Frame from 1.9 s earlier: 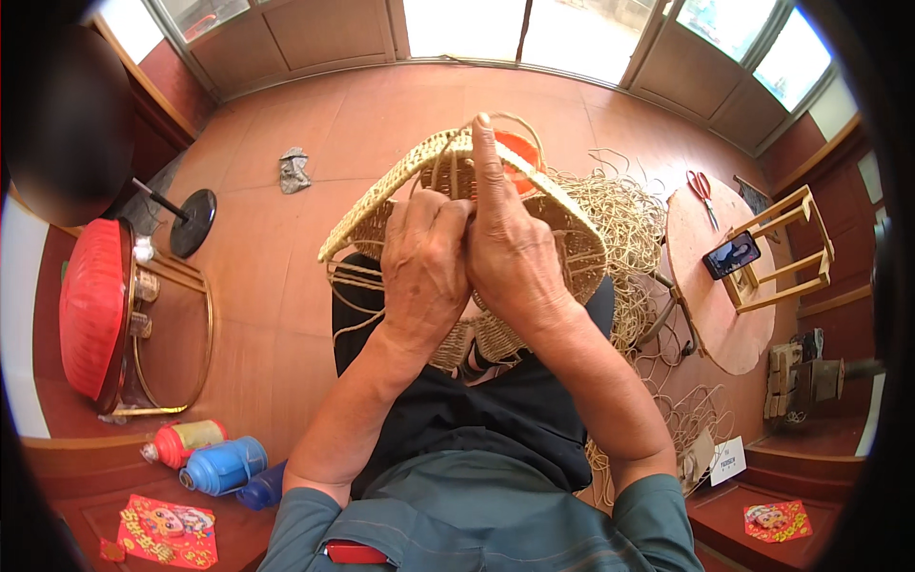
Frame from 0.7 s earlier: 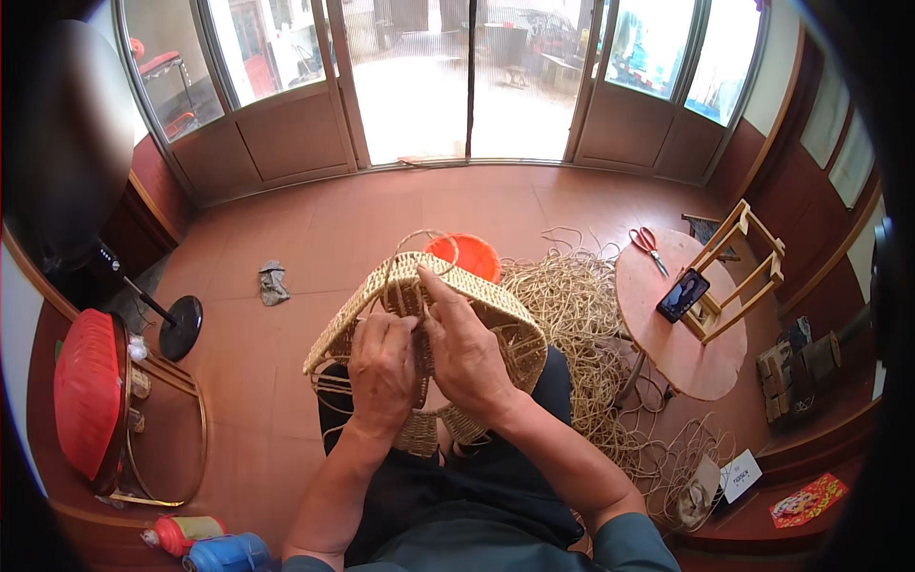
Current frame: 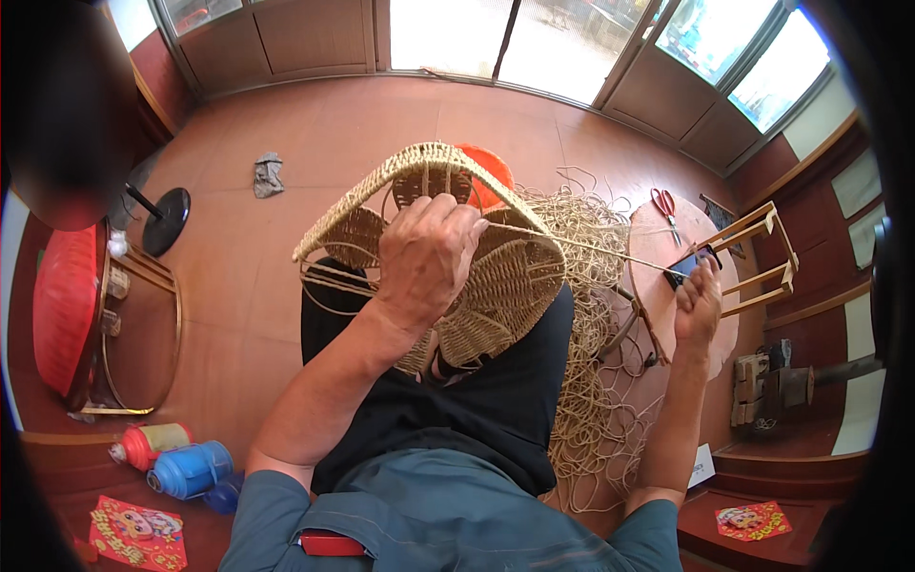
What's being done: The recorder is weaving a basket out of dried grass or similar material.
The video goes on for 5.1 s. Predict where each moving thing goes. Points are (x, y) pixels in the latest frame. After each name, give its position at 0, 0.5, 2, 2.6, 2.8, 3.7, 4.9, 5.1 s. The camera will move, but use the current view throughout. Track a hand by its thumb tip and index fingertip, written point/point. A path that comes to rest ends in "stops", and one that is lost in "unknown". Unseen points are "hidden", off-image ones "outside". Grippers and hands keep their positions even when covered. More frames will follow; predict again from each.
twisted straw weaving cord: (579, 245) (521, 262) (487, 225) (437, 229) (427, 229) (407, 173) (439, 200) (450, 208)
left hand: (482, 223)/(471, 221) (486, 218)/(467, 228) (469, 232)/(503, 190) (414, 243)/(412, 240) (398, 246)/(395, 241) (351, 130)/(352, 120) (422, 207)/(417, 193) (421, 211)/(410, 198)
right hand: (706, 264)/(705, 257) (573, 290)/(572, 263) (475, 222)/(485, 214) (466, 247)/(459, 221) (462, 252)/(449, 226) (445, 251)/(440, 218) (439, 247)/(441, 217) (437, 245)/(439, 219)

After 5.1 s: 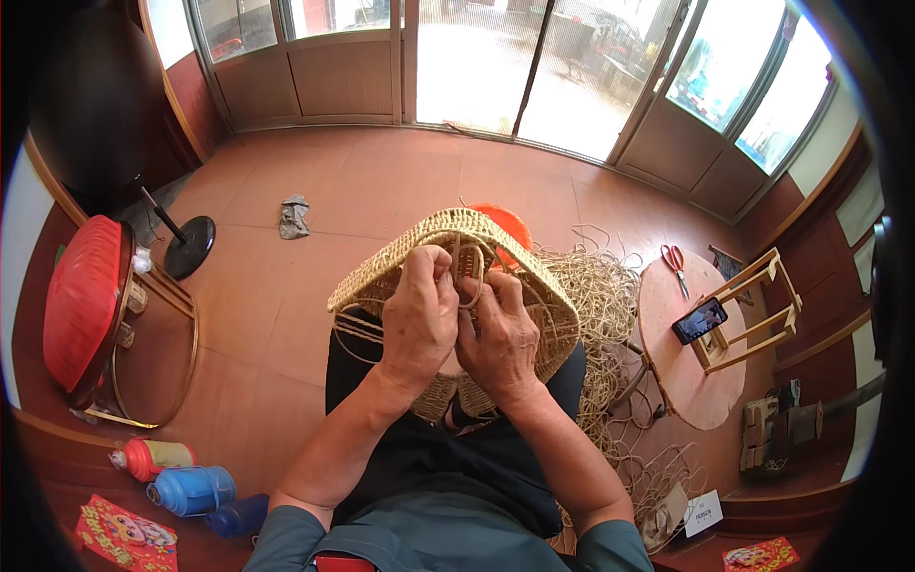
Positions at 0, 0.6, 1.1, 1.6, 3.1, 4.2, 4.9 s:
woven straw basket: (457, 315) (452, 316) (457, 315) (457, 315) (459, 313) (449, 316) (480, 317)
twisted straw weaving cord: (476, 272) (374, 282) (406, 273) (419, 296) (340, 343) (400, 332) (370, 329)
left hand: (449, 273)/(440, 260) (304, 269)/(307, 257) (381, 268)/(377, 261) (439, 273)/(433, 248) (250, 326)/(243, 291) (400, 291)/(409, 285) (356, 291)/(360, 273)
right hand: (462, 305)/(466, 281) (455, 304)/(462, 282) (457, 300)/(470, 277) (457, 300)/(470, 281) (457, 303)/(467, 283) (491, 294)/(508, 262) (411, 288)/(421, 280)

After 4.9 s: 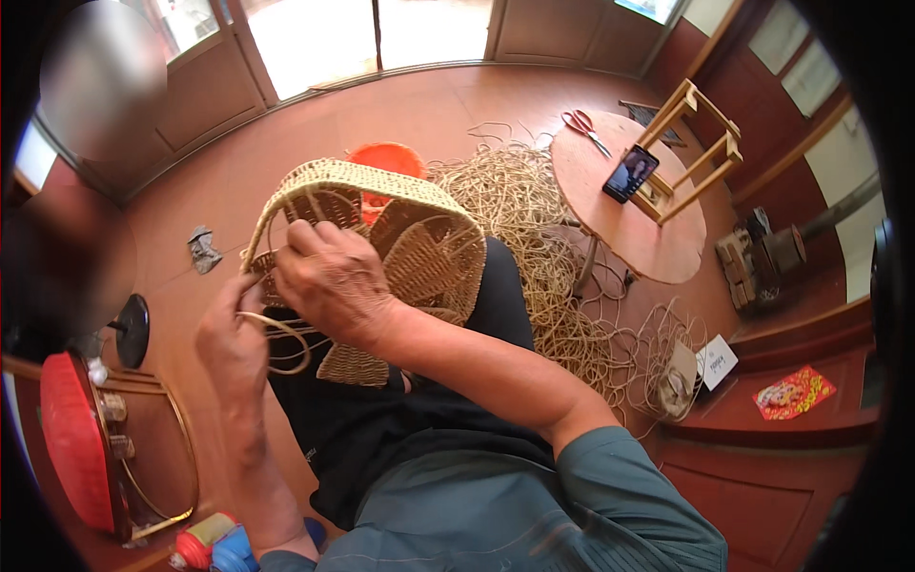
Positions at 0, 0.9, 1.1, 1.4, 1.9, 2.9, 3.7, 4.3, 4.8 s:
woven straw basket: (369, 265) (369, 266) (350, 274) (343, 275) (334, 288) (338, 280) (333, 283) (331, 288) (342, 282)
twisted straw weaving cord: (276, 326) (272, 277) (283, 269) (264, 360) (309, 265) (345, 338) (337, 322) (366, 244) (430, 171)
left hand: (245, 298)/(243, 279) (260, 275)/(271, 254) (276, 280)/(280, 266) (291, 283)/(291, 267) (311, 259)/(302, 250) (284, 258)/(287, 262) (285, 266)/(290, 262) (295, 270)/(292, 257) (322, 241)/(321, 232)
right hand: (287, 269)/(292, 257) (286, 270)/(287, 248) (302, 265)/(288, 245) (311, 259)/(299, 249) (313, 266)/(324, 253) (403, 270)/(394, 257) (294, 248)/(302, 243) (461, 196)/(456, 230) (622, 85)/(585, 87)

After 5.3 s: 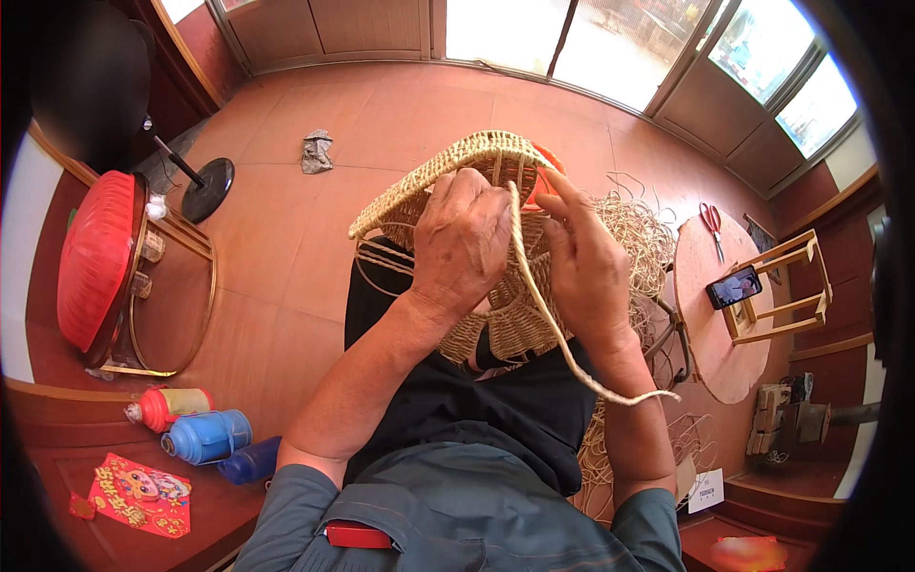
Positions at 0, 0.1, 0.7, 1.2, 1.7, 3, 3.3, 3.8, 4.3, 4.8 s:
woven straw basket: (490, 252) (490, 252) (489, 247) (497, 250) (513, 251) (501, 253) stops
twisted straw weaving cord: (546, 315) (559, 281) (542, 214) (616, 231) (600, 233) (527, 211) (533, 243) (449, 214) (550, 174) (569, 212)
left hand: (509, 207)/(504, 203) (508, 210)/(505, 204) (507, 212)/(505, 204) (534, 215)/(536, 204) (539, 211)/(528, 210) (521, 215)/(521, 202) (532, 286)/(523, 280) (235, 280)/(311, 314) (530, 249)/(522, 265) (527, 209)/(522, 204)
right hand: (551, 218)/(552, 169) (537, 217)/(542, 157) (535, 206)/(556, 175) (705, 244)/(706, 236) (648, 274)/(647, 262) (534, 211)/(534, 198) (523, 223)/(556, 204) (543, 208)/(549, 213) (533, 213)/(532, 207) (537, 219)/(534, 207)

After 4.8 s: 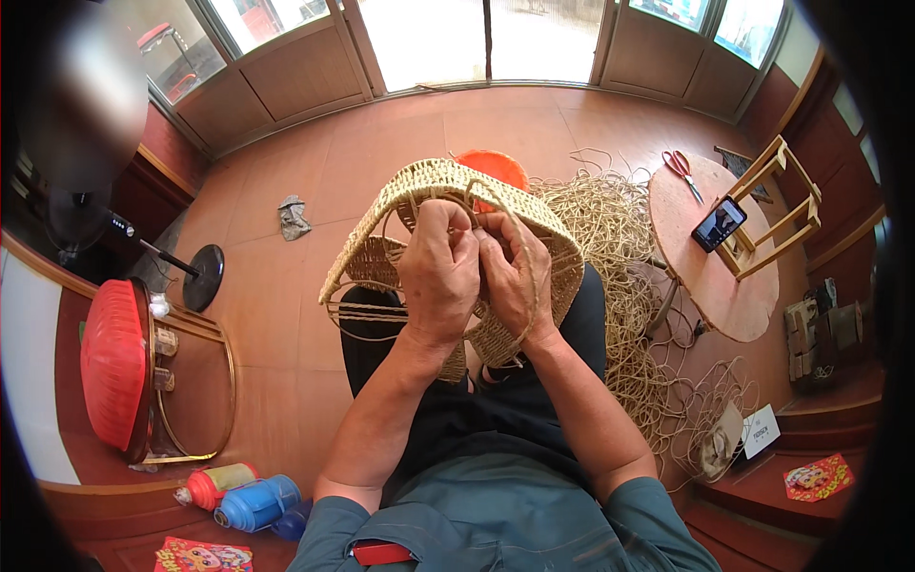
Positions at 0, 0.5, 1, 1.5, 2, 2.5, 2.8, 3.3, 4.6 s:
twisted straw weaving cord: (508, 214) (450, 246) (416, 246) (369, 268) (326, 115) (497, 216) (421, 221) (335, 230) (306, 302)
left hand: (466, 225)/(457, 223) (404, 241)/(415, 224) (368, 247)/(383, 237) (298, 249)/(333, 246) (388, 92)/(454, 126) (429, 225)/(388, 164) (407, 234)/(397, 209) (273, 250)/(284, 232) (376, 243)/(380, 221)
right hand: (479, 231)/(475, 221) (481, 230)/(481, 221) (464, 249)/(454, 227) (460, 266)/(443, 234) (438, 279)/(440, 221) (444, 265)/(438, 229) (433, 268)/(434, 240) (396, 261)/(392, 237) (400, 244)/(398, 222)

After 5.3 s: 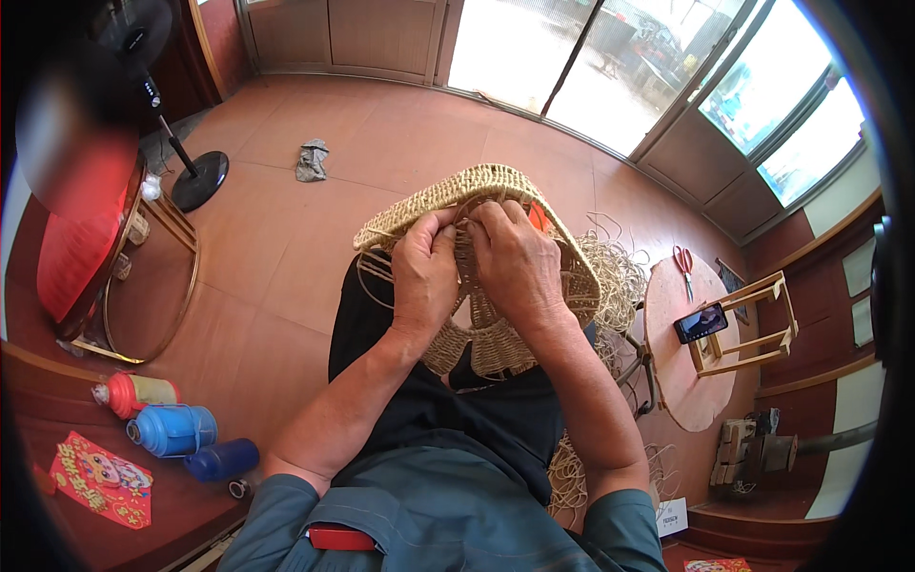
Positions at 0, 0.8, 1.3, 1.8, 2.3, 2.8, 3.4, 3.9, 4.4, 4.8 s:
twisted straw weaving cord: (460, 250) (435, 313) (458, 264) (450, 243) (433, 245) (413, 236) (510, 253) (559, 198) (466, 178) (512, 216)
left hand: (449, 227)/(460, 212) (448, 232)/(449, 223) (439, 217)/(434, 222) (443, 227)/(446, 226) (444, 227)/(444, 229) (432, 225)/(438, 213) (461, 237)/(469, 227) (496, 228)/(493, 222) (497, 235)/(497, 226) (496, 236)/(498, 225)
right hand: (474, 226)/(478, 219) (450, 387)/(461, 378) (488, 260)/(492, 250) (464, 219)/(468, 225) (467, 234)/(471, 227) (448, 225)/(458, 229) (560, 269)/(542, 273) (567, 233)/(564, 210) (506, 236)/(537, 181) (520, 234)/(543, 213)

